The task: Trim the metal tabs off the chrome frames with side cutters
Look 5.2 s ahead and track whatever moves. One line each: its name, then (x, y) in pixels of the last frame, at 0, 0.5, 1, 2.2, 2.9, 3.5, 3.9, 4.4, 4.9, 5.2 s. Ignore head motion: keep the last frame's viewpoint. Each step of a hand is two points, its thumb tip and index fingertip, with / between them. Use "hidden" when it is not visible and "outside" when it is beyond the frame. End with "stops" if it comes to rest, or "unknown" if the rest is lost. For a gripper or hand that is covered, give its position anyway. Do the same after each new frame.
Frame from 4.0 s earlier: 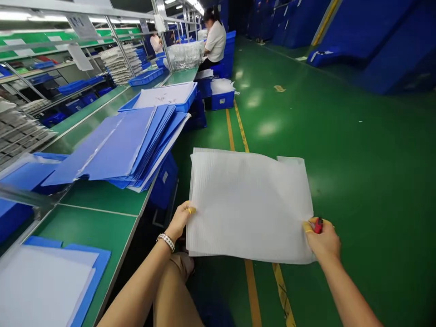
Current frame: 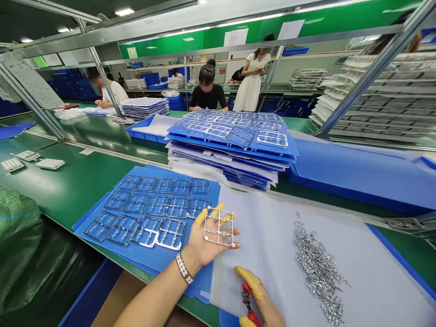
red-handled side cutters: (249, 306) (309, 309) (267, 262) (267, 263) (275, 255) (268, 250) (289, 259) (283, 262) (280, 261) (279, 259)
chrome frame: (219, 226) (264, 248) (263, 245) (263, 247) (264, 248) (265, 250) (264, 248) (268, 252) stops
left hand: (206, 209)/(224, 206) (254, 223)/(272, 227) (253, 223)/(271, 226) (253, 222)/(272, 228) (255, 224)/(273, 228) (256, 225)/(274, 229) (254, 223)/(274, 229) (256, 226)/(278, 237) stops
right hand: (247, 312)/(242, 274) (304, 309)/(302, 278) (270, 263)/(272, 252) (266, 262)/(268, 247) (276, 256)/(277, 241) (277, 251)/(273, 240) (290, 260)/(290, 247) (286, 261)/(286, 250) (284, 261)/(284, 254) (286, 261)/(284, 254)

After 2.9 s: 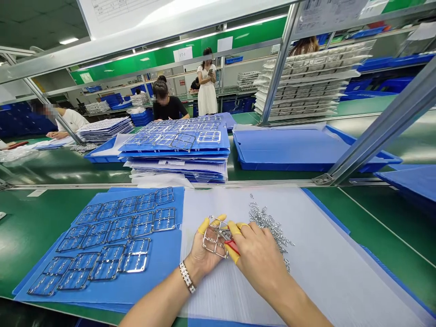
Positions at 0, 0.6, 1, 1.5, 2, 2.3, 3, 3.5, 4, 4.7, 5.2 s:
red-handled side cutters: (230, 241) (225, 238) (242, 240) (240, 244) (237, 244) (236, 243) (232, 255) (247, 244) (225, 243) (223, 244) (222, 243)
chrome frame: (216, 238) (216, 240) (217, 237) (219, 240) (219, 240) (219, 240) (217, 238) (218, 236) (212, 222) (214, 237) (213, 236)
left hand: (209, 217)/(225, 216) (211, 218)/(226, 216) (210, 217)/(227, 217) (212, 219)/(230, 223) (212, 220)/(231, 224) (212, 220)/(230, 223) (210, 218)/(228, 221) (218, 229)/(221, 214) (205, 221)/(204, 205) (202, 215)/(220, 213) (203, 215)/(219, 211)
right hand: (231, 241)/(229, 226) (232, 236)/(228, 227) (243, 241)/(241, 228) (241, 243)/(240, 233) (240, 243)/(240, 237) (241, 242)/(239, 237) (238, 255)/(234, 243) (237, 245)/(237, 235) (231, 240)/(224, 228) (225, 243)/(225, 232) (224, 243)/(224, 235)

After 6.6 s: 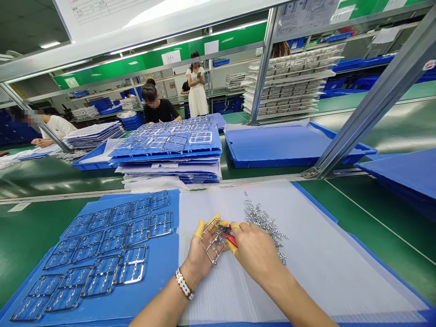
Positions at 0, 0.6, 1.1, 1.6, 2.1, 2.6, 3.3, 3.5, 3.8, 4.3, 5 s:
red-handled side cutters: (230, 236) (232, 245) (232, 245) (223, 254) (237, 227) (251, 242) (187, 246) (188, 241) (214, 223) (195, 254) (206, 238)
chrome frame: (214, 240) (214, 239) (211, 236) (209, 236) (225, 248) (220, 253) (154, 283) (160, 272) (165, 263) stops
chrome frame: (160, 223) (160, 223) (160, 223) (160, 223) (160, 223) (160, 223) (162, 224) (158, 212) (196, 231) (202, 225) (198, 232)
left hand: (203, 219)/(219, 216) (198, 218)/(215, 214) (197, 217)/(213, 213) (195, 217)/(211, 212) (234, 256)/(226, 220) (195, 225)/(199, 211) (165, 238)/(163, 208) (159, 228)/(156, 199) (195, 250)/(190, 208) (188, 212)/(200, 202) (190, 215)/(201, 210)
right hand: (235, 236)/(235, 233) (235, 246)/(237, 241) (238, 246)/(238, 243) (227, 254)/(227, 249) (227, 228)/(226, 224) (237, 246)/(239, 236) (177, 253)/(180, 250) (183, 244)/(186, 239) (203, 225)/(206, 219) (206, 251)/(194, 238) (207, 239)/(207, 229)

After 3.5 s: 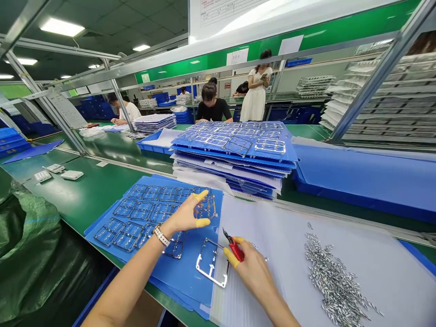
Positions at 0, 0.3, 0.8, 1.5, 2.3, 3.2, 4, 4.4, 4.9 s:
red-handled side cutters: (234, 246) (274, 243) (245, 264) (254, 253) (256, 257) (266, 251) (274, 264) (271, 261) (261, 267)
chrome frame: (213, 263) (225, 259) stops
chrome frame: (205, 205) (246, 241) (249, 237) (243, 242) (245, 243) (247, 247) (248, 248) (247, 246) (244, 241)
left hand: (209, 221)/(208, 193) (250, 261)/(251, 216) (243, 218)/(254, 213) (241, 222)/(254, 222) (244, 223)/(257, 224) (249, 229)/(261, 228) (247, 229)/(261, 231) (246, 227)/(259, 229) (241, 224)/(253, 223)
right hand: (228, 247)/(230, 244) (262, 239)/(262, 234) (257, 266)/(247, 248) (255, 255)/(257, 245) (263, 258)/(262, 246) (276, 257)/(275, 252) (279, 267)/(280, 262) (284, 268)/(280, 264) (268, 270)/(265, 261)

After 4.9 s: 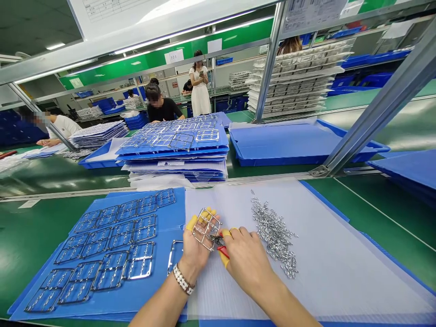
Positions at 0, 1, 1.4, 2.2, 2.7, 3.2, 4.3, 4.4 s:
red-handled side cutters: (221, 245) (225, 243) (220, 249) (222, 237) (228, 232) (229, 232) (231, 242) (231, 242)
chrome frame: (206, 229) (224, 216) (212, 236) (210, 235) (212, 238) (213, 236) stops
left hand: (198, 214)/(208, 209) (203, 218)/(204, 205) (197, 212)/(213, 207) (200, 214)/(214, 209) (198, 215)/(219, 214) (201, 216)/(217, 213) (193, 213)/(214, 212) (194, 214)/(213, 212)
right hand: (226, 245)/(224, 238) (227, 238)/(219, 231) (221, 253)/(214, 239) (222, 241)/(222, 234) (230, 234)/(234, 231) (230, 233)/(233, 230) (234, 245)/(237, 243) (233, 244)/(236, 241)

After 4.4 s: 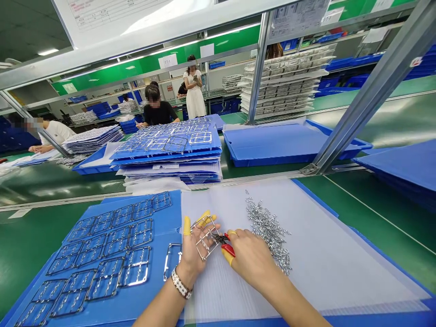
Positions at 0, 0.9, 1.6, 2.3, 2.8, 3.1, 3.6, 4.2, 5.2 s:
red-handled side cutters: (226, 243) (215, 248) (241, 244) (247, 244) (246, 245) (245, 245) (241, 237) (236, 234) (247, 255)
chrome frame: (206, 236) (204, 235) (186, 237) (170, 257) stops
small metal tab: hidden hidden hidden hidden hidden hidden (209, 230) (222, 237) hidden
left hand: (189, 216)/(208, 213) (184, 216)/(203, 211) (173, 221)/(191, 211) (220, 233)/(219, 237) (208, 230)/(213, 233) (212, 235)/(215, 238) (216, 229)/(216, 231) (217, 238)/(218, 240) (177, 201)/(169, 184)
right hand: (228, 244)/(231, 242) (219, 250)/(221, 248) (243, 247)/(238, 239) (246, 249)/(243, 239) (245, 248)/(243, 240) (245, 251)/(241, 241) (235, 241)/(232, 235) (225, 237)/(225, 230) (248, 256)/(237, 239)

